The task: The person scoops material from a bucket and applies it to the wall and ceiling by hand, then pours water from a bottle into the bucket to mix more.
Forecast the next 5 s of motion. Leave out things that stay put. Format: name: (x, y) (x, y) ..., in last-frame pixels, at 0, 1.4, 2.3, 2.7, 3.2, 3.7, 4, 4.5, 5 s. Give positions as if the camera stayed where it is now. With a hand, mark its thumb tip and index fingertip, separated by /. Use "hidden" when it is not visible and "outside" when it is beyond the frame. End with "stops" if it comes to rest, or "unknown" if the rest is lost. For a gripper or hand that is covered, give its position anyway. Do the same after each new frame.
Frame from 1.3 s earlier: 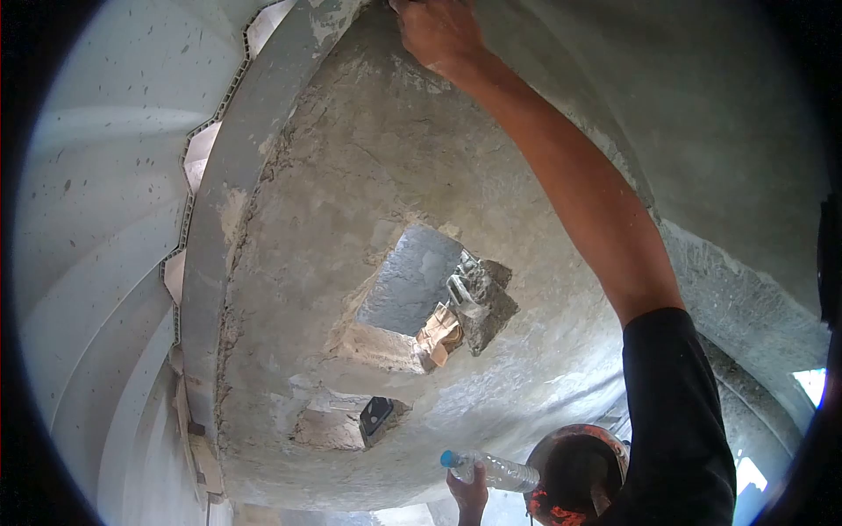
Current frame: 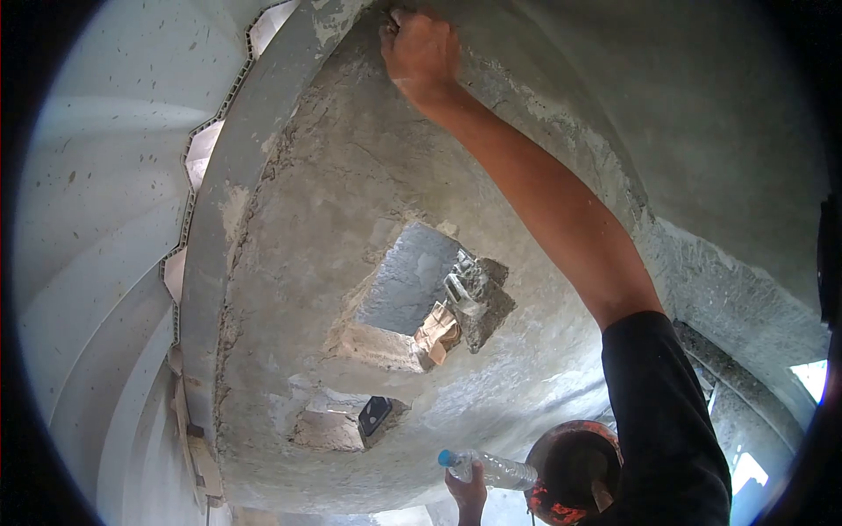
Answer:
small cement-covered smoothing pad: (392, 22) (394, 12) (460, 24) (399, 6) (387, 42) outside outside outside outside
right hand: (387, 33)/(395, 29) (393, 17)/outside (450, 31)/(461, 11) (393, 7)/outside (397, 55)/(382, 34) outside outside outside outside

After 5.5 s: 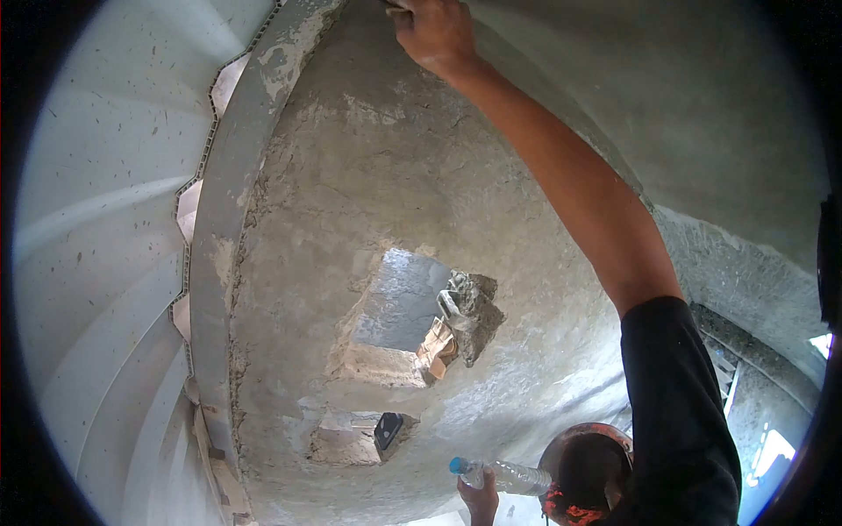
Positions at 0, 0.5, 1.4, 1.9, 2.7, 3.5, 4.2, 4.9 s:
clear plastic water bottle with blue cap: (500, 476) (500, 475) (497, 480) (495, 483) (489, 484) (493, 486) (475, 491) (468, 492)
small cement-covered smoothing pad: (396, 9) (352, 27) (371, 25) (383, 24) (377, 30) (552, 359) (587, 470) (578, 465)
left hand: (490, 466)/(481, 465) (490, 465)/(480, 465) (487, 471)/(476, 470) (483, 475)/(477, 473) (480, 475)/(472, 471) (487, 483)/(478, 475) (478, 489)/(467, 482) (478, 488)/(462, 482)
right hand: (396, 18)/(379, 4) (363, 37)/(354, 16) (370, 37)/(364, 19) (380, 56)/(370, 39) (372, 40)/(353, 25) (564, 367)/(558, 342) (583, 476)/(585, 464) (597, 481)/(600, 475)

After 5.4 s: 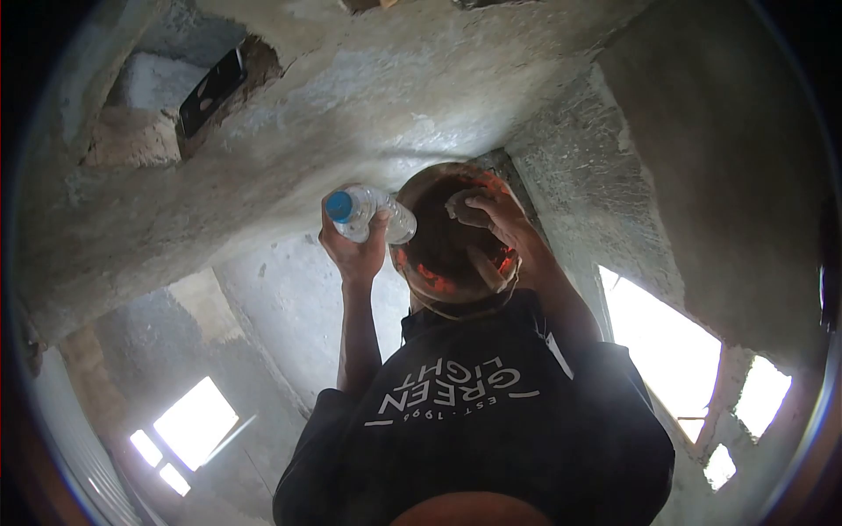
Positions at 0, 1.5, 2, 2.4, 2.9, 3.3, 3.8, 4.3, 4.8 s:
clear plastic water bottle with blue cap: (370, 216) (438, 197) (435, 199) (428, 198) (429, 195) (426, 196) (432, 190) (424, 191) (434, 191)
small cement-covered smoothing pad: (467, 208) (722, 37) (714, 29) hidden hidden hidden hidden hidden hidden
left hand: (387, 208)/(355, 193) (449, 185)/(414, 167) (442, 187)/(414, 169) (432, 183)/(404, 166) (431, 180)/(402, 166) (431, 179)/(396, 167) (434, 171)/(406, 160) (425, 173)/(398, 161) (435, 172)/(410, 161)
right hand: (470, 200)/(462, 195) (716, 39)/(729, 32) (717, 31)/(715, 27) unknown

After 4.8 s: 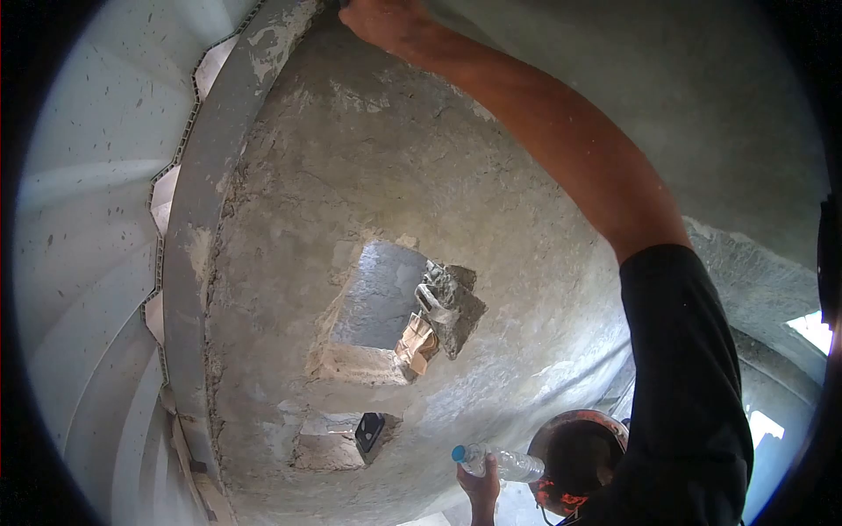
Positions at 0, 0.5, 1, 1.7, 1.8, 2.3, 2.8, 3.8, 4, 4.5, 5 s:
small cement-covered smoothing pad: (342, 5) (355, 4) (369, 3) (373, 1) (374, 0) outside (347, 11) (339, 30) (338, 35) (339, 27) (321, 51)
right hand: (343, 8)/outside outside outside outside outside outside (369, 26)/(348, 13) (358, 4)/outside (367, 43)/(335, 36) (363, 36)/(334, 22) (352, 57)/(321, 52)

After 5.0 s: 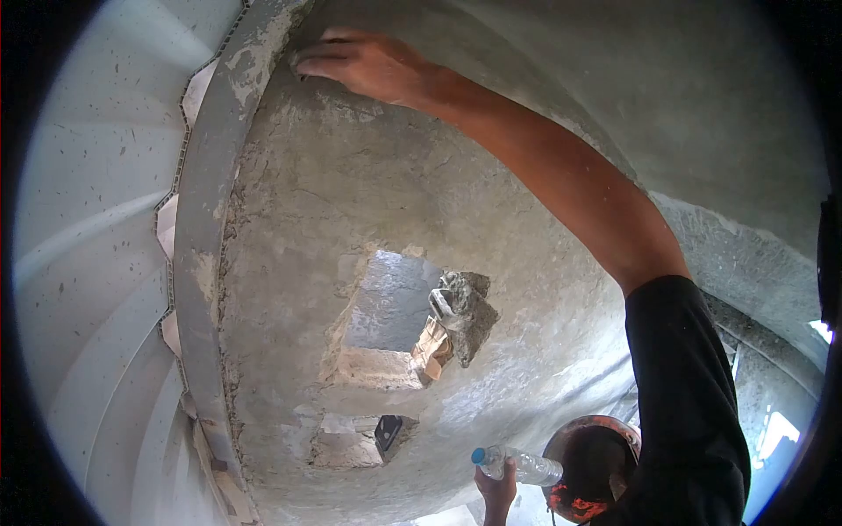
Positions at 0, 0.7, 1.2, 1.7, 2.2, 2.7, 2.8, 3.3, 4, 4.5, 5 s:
clear plastic water bottle with blue cap: (517, 466) (516, 466) (519, 463) (520, 463) (518, 463) (518, 464) (517, 465) (510, 468) (465, 491) stops
small cement-covered smoothing pad: (303, 64) hidden hidden (329, 18) (333, 5) (342, 28) (409, 34) (589, 378) hidden hidden (564, 472)
left hand: (510, 459)/(499, 453) (511, 460)/(498, 454) (515, 457)/(502, 451) (518, 454)/(504, 449) (517, 457)/(503, 451) (514, 456)/(501, 450) (512, 457)/(498, 450) (505, 464)/(485, 456) (473, 486)/(457, 481) stops
right hand: (336, 66)/(303, 65) (344, 18)/(332, 4) (364, 2)/outside (351, 27)/(322, 19) (352, 11)/outside (362, 33)/(338, 26) (420, 45)/(405, 29) (600, 384)/(597, 368) (597, 462)/(597, 464) (602, 467)/(598, 469) (575, 471)/(563, 469)

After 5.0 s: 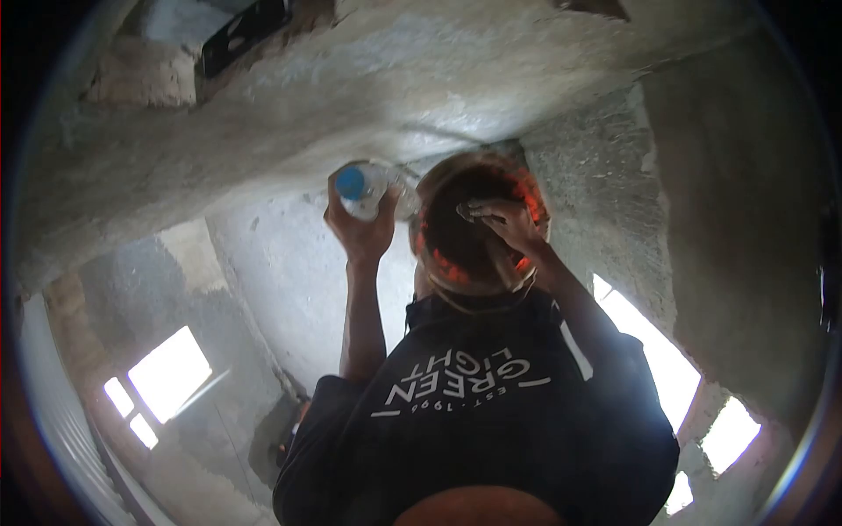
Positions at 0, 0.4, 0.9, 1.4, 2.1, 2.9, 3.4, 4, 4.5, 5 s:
clear plastic water bottle with blue cap: (374, 191) (412, 181) (455, 166) (452, 162) (362, 160) (388, 163) (360, 167) (362, 165) (467, 169) (467, 170)
small cement-covered smoothing pad: (471, 212) (718, 98) hidden hidden hidden hidden hidden hidden hidden hidden
left hand: (394, 187)/(362, 170) (415, 174)/(370, 161) (466, 150)/(424, 126) (460, 143)/(412, 109) (365, 153)/(355, 136) (391, 153)/(367, 135) (361, 156)/(352, 139) (364, 156)/(355, 139) (476, 149)/(444, 130) (474, 151)/(444, 132)
right hand: (485, 218)/(476, 207) (712, 106)/(719, 96) unknown

